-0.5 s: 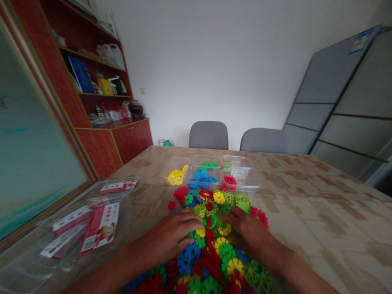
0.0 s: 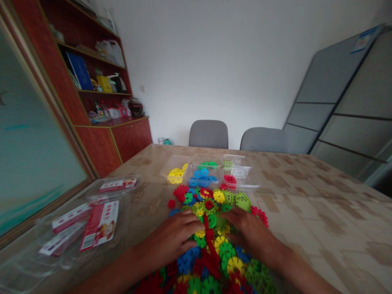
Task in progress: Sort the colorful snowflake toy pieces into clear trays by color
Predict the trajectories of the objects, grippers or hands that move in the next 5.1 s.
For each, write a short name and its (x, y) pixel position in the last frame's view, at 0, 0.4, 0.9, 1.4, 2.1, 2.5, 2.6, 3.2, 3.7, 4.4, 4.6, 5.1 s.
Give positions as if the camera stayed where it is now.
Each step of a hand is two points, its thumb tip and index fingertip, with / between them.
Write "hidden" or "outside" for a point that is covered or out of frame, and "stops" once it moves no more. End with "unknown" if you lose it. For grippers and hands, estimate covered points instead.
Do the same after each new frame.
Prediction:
yellow snowflake pieces: (200, 233) (200, 233) (200, 233) (200, 233) (201, 238) (201, 242) (200, 242) (191, 247) (192, 257) (188, 269) (189, 265) (187, 264)
yellow snowflake pieces: (224, 229) (224, 229) (224, 229) (224, 229) (227, 232) (229, 234) (229, 241) (233, 248) (229, 252) (233, 246) (228, 254) (226, 243)
left hand: (197, 249)/(209, 235) (199, 249)/(209, 233) (199, 246)/(203, 242) (201, 247)/(205, 242) (204, 241)/(200, 246) (205, 248)/(202, 246) (205, 247)/(205, 243) (197, 240)/(195, 242) (194, 237)/(198, 238) (200, 246)/(205, 251) (196, 262)/(206, 245) (191, 257)/(199, 245)
right hand: (232, 236)/(221, 221) (231, 235)/(217, 218) (231, 236)/(216, 220) (230, 233)/(215, 223) (236, 224)/(217, 212) (238, 232)/(223, 232) (237, 237)/(222, 238) (232, 243)/(228, 246) (232, 254)/(223, 244) (233, 248)/(234, 249) (231, 251)/(224, 245) (234, 243)/(227, 235)

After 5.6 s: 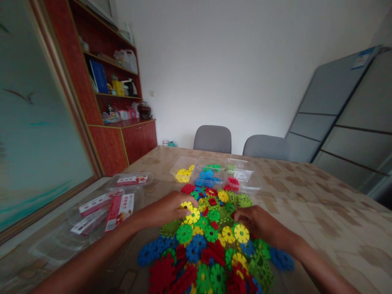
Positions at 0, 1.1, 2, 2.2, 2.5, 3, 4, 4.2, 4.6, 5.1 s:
yellow snowflake pieces: (190, 213) (179, 223) (193, 221) (194, 228) (194, 229) (196, 223) (198, 225) (200, 219) (203, 211) (198, 203)
yellow snowflake pieces: hidden (232, 224) (229, 228) (228, 227) (228, 226) (227, 216) (225, 202) (225, 205) (214, 211) (205, 202)
left hand: (190, 212)/(198, 209) (182, 222)/(183, 221) (193, 217)/(193, 219) (192, 228)/(197, 221) (193, 227)/(195, 223) (198, 219)/(196, 217) (201, 220)/(202, 219) (202, 216)/(201, 215) (204, 210)/(200, 209) (198, 196)/(194, 197)
right hand: (240, 219)/(240, 229) (230, 222)/(234, 229) (230, 229)/(229, 233) (228, 229)/(226, 232) (229, 226)/(227, 230) (228, 213)/(223, 218) (229, 203)/(228, 205) (226, 203)/(231, 209) (215, 205)/(221, 213) (205, 194)/(210, 202)

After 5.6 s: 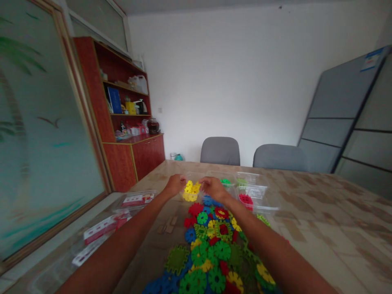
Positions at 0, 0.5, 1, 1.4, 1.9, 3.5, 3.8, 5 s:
light green square piece: hidden hidden hidden (210, 259) (186, 246) (183, 251) (186, 252) (206, 258)
left hand: (191, 176)/(190, 175) (196, 238)/(201, 231) (201, 267)/(211, 246) (207, 263)/(212, 261) (183, 245)/(188, 246) (176, 267)/(186, 250) (180, 263)/(181, 260) (199, 247)/(197, 251)
right hand: (197, 183)/(197, 183) (239, 248)/(229, 238) (255, 256)/(243, 249) (246, 260)/(234, 249) (238, 252)/(229, 239) (249, 261)/(244, 259) (249, 251)/(246, 254) (248, 245)/(261, 255)

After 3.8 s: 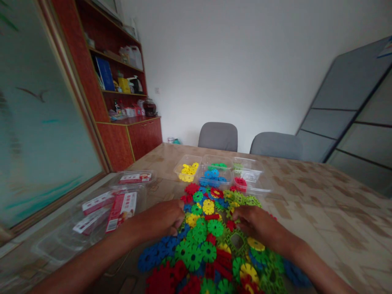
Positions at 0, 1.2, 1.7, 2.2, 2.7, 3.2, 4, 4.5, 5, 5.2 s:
light green square piece: (181, 225) (199, 230) (210, 231) (214, 239) (210, 235) (207, 231) (206, 226) (208, 227) (214, 231) (216, 232)
light green square piece: hidden (235, 230) (225, 232) (215, 240) (211, 235) (207, 231) (206, 226) (208, 227) (214, 231) (216, 232)
light green square frame piece: hidden hidden hidden hidden hidden (237, 214) (238, 226) (216, 224) (217, 227) (219, 228)
left hand: (176, 233)/(176, 231) (194, 220)/(192, 223) (206, 225)/(201, 223) (207, 238)/(205, 231) unknown
right hand: (240, 225)/(237, 227) (239, 220)/(250, 229) (231, 223)/(240, 235) (224, 238)/(229, 241) (237, 206)/(232, 203) (237, 206)/(230, 201) (233, 210)/(233, 210) (224, 216)/(227, 219) (221, 226)/(219, 220) (223, 226)/(220, 220)

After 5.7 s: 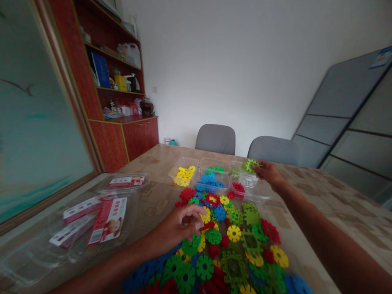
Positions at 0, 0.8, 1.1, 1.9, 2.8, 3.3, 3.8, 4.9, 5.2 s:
light green square piece: (250, 166) (242, 175) hidden hidden hidden hidden hidden hidden hidden
light green square piece: (250, 166) (242, 175) hidden hidden hidden hidden hidden hidden hidden
light green square frame piece: (250, 166) (242, 175) hidden hidden hidden hidden hidden hidden hidden
yellow snowflake pieces: hidden hidden hidden outside (250, 288) (256, 291) (251, 282) (213, 212) (205, 215)
yellow snowflake pieces: hidden hidden hidden hidden hidden (193, 243) hidden (174, 254) (174, 252)
left hand: (204, 225)/(206, 218) (197, 216)/(200, 214) (190, 220)/(197, 215) (180, 251)/(192, 235) (180, 272)/(203, 245) (190, 252)/(202, 240) unknown
right hand: (250, 164)/(252, 167) (251, 166)/(250, 168) (264, 188)/(259, 189) (247, 242)/(235, 230) (256, 277)/(239, 278) (264, 290)/(244, 283) (260, 291)/(246, 278) (213, 216)/(210, 215) (205, 220)/(204, 212)

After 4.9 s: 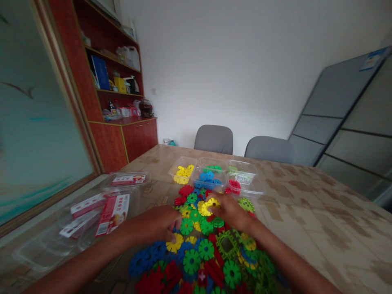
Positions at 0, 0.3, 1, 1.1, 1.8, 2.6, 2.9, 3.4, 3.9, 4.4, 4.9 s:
yellow snowflake pieces: (211, 206) (203, 210) (214, 215) (213, 215) (200, 227) (182, 162) (187, 172) hidden hidden hidden hidden
yellow snowflake pieces: (175, 243) (175, 242) (187, 219) (188, 218) (197, 225) (182, 162) (187, 172) hidden hidden hidden hidden
green snowflake pieces: hidden hidden (192, 237) (192, 237) (192, 237) (192, 237) (192, 237) (192, 237) (192, 237) (194, 230) (189, 261)
green snowflake pieces: hidden hidden (209, 230) (209, 230) (209, 230) (209, 230) (209, 230) (209, 230) (209, 231) (209, 233) (210, 261)
left hand: (173, 240)/(175, 234) (172, 243)/(174, 231) (191, 223)/(189, 226) (194, 218)/(191, 223) (201, 224)/(197, 224) (185, 159)/(184, 155) unknown
right hand: (211, 210)/(208, 209) (203, 214)/(202, 207) (214, 211)/(211, 211) (214, 210)/(210, 209) (203, 231)/(200, 216) (216, 207)/(212, 207) (222, 204)/(217, 206) (222, 226)/(211, 225) (213, 233)/(210, 231) (212, 232)/(213, 230) (211, 258)/(206, 257)

